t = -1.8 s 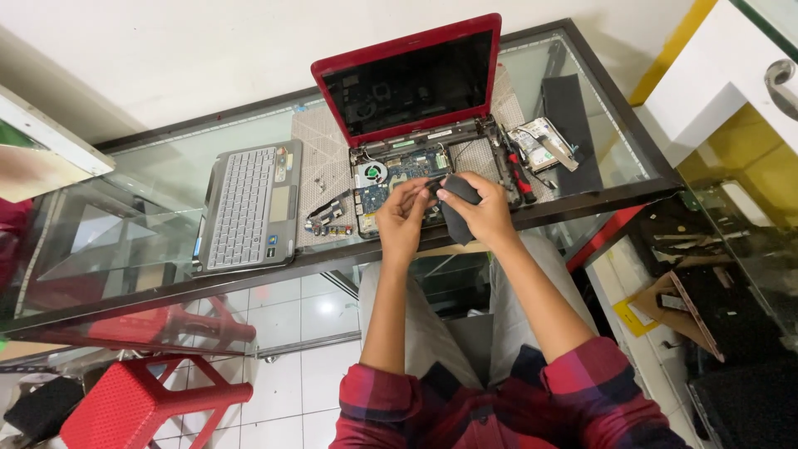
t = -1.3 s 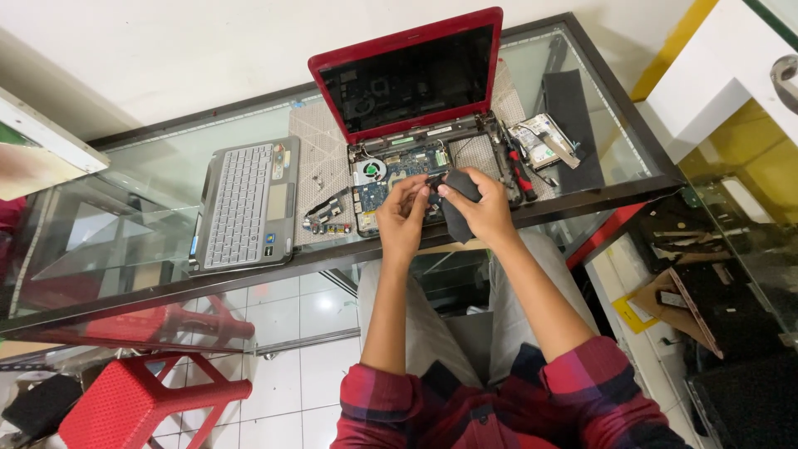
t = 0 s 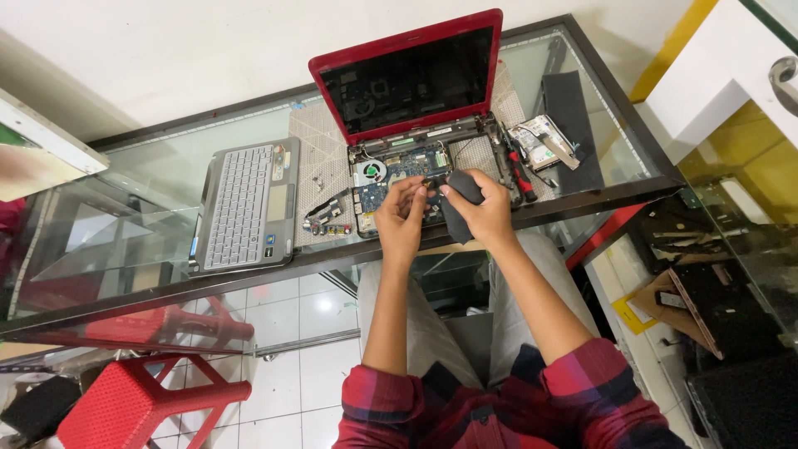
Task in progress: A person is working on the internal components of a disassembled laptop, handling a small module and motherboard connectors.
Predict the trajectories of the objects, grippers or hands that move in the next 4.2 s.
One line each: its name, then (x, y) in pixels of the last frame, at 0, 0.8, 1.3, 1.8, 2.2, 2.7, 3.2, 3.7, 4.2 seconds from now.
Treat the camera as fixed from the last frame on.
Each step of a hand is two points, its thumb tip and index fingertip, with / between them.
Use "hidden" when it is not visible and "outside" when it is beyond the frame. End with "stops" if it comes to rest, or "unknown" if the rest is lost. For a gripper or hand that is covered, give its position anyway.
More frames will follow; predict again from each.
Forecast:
dark gray cloth: (460, 206) (463, 201) (463, 203) (457, 206) (461, 205) (461, 204) (463, 202) (471, 201) (475, 198)
left hand: (422, 189)/(423, 178) (431, 195)/(434, 186) (437, 196)/(433, 186) (434, 198)/(412, 172) (434, 199)/(413, 173) (430, 197)/(411, 173) (429, 196)/(409, 174) (427, 193)/(408, 174) (418, 182)/(416, 177)
right hand: (444, 191)/(449, 181) (453, 183)/(459, 177) (448, 183)/(454, 180) (443, 191)/(446, 187) (443, 191)/(447, 184) (443, 188)/(444, 185) (453, 176)/(448, 171) (463, 183)/(456, 171) (460, 182)/(457, 175)

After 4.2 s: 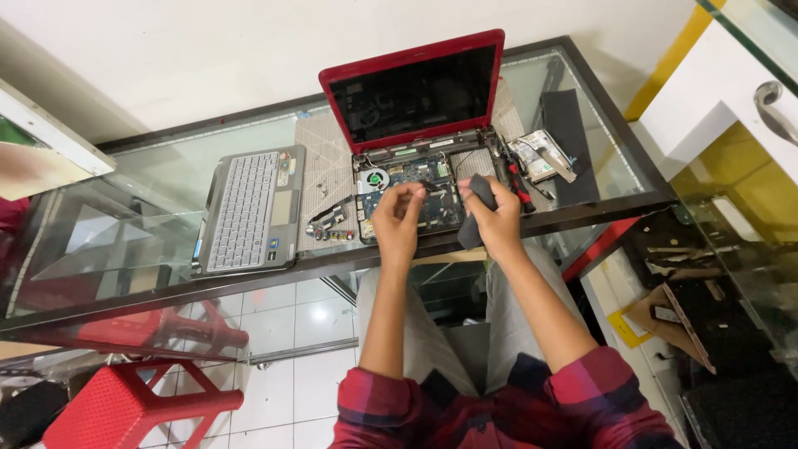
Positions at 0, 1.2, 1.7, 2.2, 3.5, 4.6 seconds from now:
left hand: (421, 191)/(419, 186) (431, 173)/(433, 165) (422, 190)/(415, 182) (421, 190)/(417, 178) stops
right hand: (462, 192)/(459, 185) (453, 191)/(456, 189) (456, 189)/(454, 177) (445, 197)/(447, 191) stops

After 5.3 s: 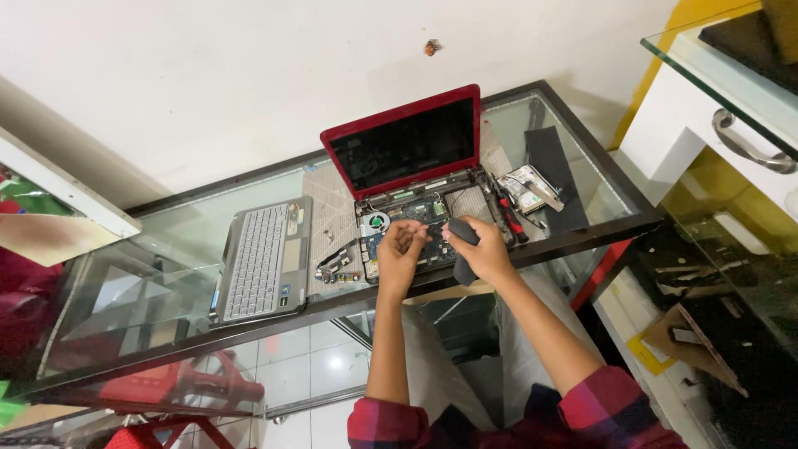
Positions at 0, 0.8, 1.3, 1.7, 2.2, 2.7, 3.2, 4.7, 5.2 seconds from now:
dark gray cloth: (463, 246) (463, 250) (461, 251) (462, 252) (469, 241) (453, 255) (436, 251) (449, 257) (447, 255)
small black module: (435, 231) (439, 231) (436, 234) (435, 230) (420, 230) (424, 237) (410, 236) (428, 238) (423, 240)
left hand: (423, 231)/(421, 226) (441, 244)/(433, 226) (436, 245)/(428, 226) (439, 243)/(428, 226) (425, 238)/(409, 222) (426, 241)/(418, 228) (412, 247)/(403, 237) (426, 252)/(422, 234) (423, 253)/(420, 235)
right hand: (444, 232)/(445, 228) (446, 233)/(444, 231) (442, 240)/(442, 228) (442, 238)/(440, 226) (454, 227)/(452, 218) (434, 244)/(428, 240) (421, 236)/(412, 231) (441, 252)/(430, 233) (441, 259)/(429, 240)

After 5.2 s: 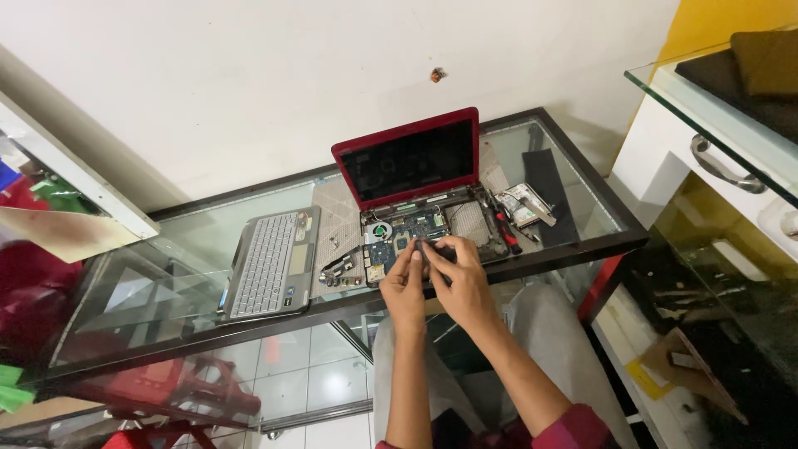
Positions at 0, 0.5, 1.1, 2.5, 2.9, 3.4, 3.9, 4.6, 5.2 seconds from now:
dark gray cloth: (439, 259) (448, 287) (450, 300) (455, 270) (453, 273) (473, 264) (483, 265) (446, 257) (397, 234)
small black module: (418, 244) (391, 244) (354, 259) (432, 250) (427, 251) (335, 265) stops
left hand: (417, 257)/(415, 240) (381, 253)/(383, 237) (340, 269)/(349, 253) (431, 257)/(425, 248) (435, 260)/(425, 247) (332, 270)/(327, 263) (339, 274)/(329, 258) (458, 263)/(443, 243) (397, 236)/(381, 228)
right hand: (434, 263)/(422, 244) (435, 272)/(425, 264) (434, 290)/(428, 278) (444, 260)/(434, 249) (439, 258)/(430, 248) (468, 249)/(466, 238) (473, 246)/(475, 235) (457, 251)/(451, 245) (529, 223)/(532, 213)

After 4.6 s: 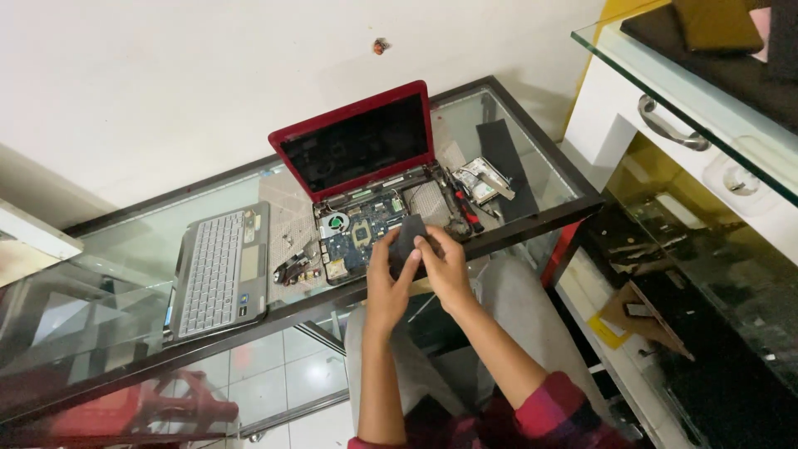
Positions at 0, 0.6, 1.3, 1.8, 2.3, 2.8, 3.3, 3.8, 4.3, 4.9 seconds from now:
dark gray cloth: (407, 244) (352, 225) (350, 232) (349, 221) (377, 189) (377, 189) (377, 189) (377, 189) (377, 189) (391, 187)
silver strip with black cable: (496, 185) (496, 185) (484, 197) (427, 171) (380, 201) (381, 200) (378, 198) (376, 188) (372, 183) (368, 179)
left hand: (418, 250)/(402, 230) (352, 227)/(335, 221) (352, 236)/(335, 228) (356, 214)/(357, 206) (371, 204)/(367, 199) (361, 201)/(363, 202) (362, 203)/(360, 210) (353, 197)/(347, 200) (348, 198)/(345, 202) (340, 200)/(338, 203)
right hand: (417, 237)/(411, 231) (488, 199)/(490, 188) (485, 196)/(482, 192) (431, 180)/(431, 172) (400, 196)/(387, 190) (405, 197)/(394, 192) (385, 219)/(385, 203) (386, 220)/(390, 202) (386, 218)/(396, 200) (405, 207)/(411, 206)

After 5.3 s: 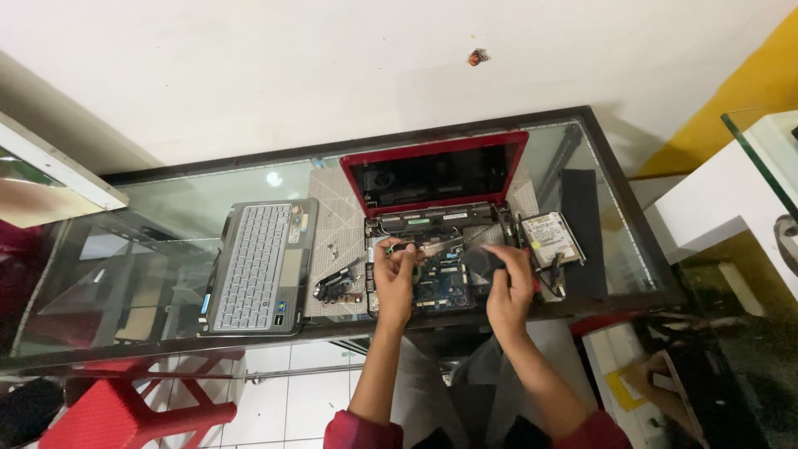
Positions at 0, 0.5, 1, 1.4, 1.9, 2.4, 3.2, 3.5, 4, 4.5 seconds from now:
dark gray cloth: (483, 262) (454, 255) (445, 260) (440, 254) (441, 253) (466, 239) (453, 239) (448, 244) (446, 251) (444, 255)
left hand: (410, 246)/(400, 243) (436, 258)/(422, 239) (423, 252)/(414, 249) (425, 251)/(424, 239) (419, 247)/(426, 236) (418, 244)/(429, 238) (413, 242)/(427, 237) (413, 245)/(420, 238) (420, 246)/(424, 243) (420, 248)/(426, 241)
right hand: (499, 266)/(485, 248) (447, 252)/(443, 240) (432, 255)/(431, 246) (429, 251)/(430, 240) (434, 248)/(434, 239) (458, 228)/(461, 223) (449, 236)/(450, 220) (440, 236)/(441, 229) (436, 242)/(437, 238) (431, 244)/(431, 241)

